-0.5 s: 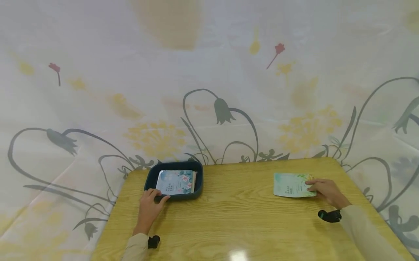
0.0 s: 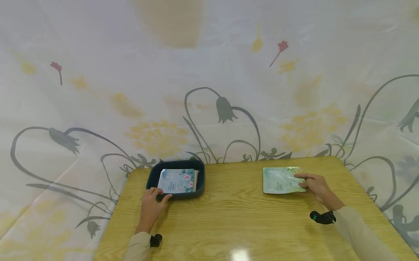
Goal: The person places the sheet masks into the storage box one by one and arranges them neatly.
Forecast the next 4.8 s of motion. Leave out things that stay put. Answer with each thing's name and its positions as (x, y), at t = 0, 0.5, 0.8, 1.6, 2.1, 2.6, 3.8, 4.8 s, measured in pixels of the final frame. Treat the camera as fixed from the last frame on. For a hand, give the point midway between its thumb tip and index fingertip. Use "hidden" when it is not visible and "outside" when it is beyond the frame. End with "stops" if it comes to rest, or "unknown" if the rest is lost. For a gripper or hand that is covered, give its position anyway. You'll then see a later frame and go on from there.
light green sheet mask packet: (284, 180) (267, 174) (257, 173) (236, 171) (225, 172) (219, 173) (202, 175) (188, 175)
right hand: (297, 178) (281, 172) (272, 170) (250, 168) (241, 169) (235, 171) (218, 171) (204, 172)

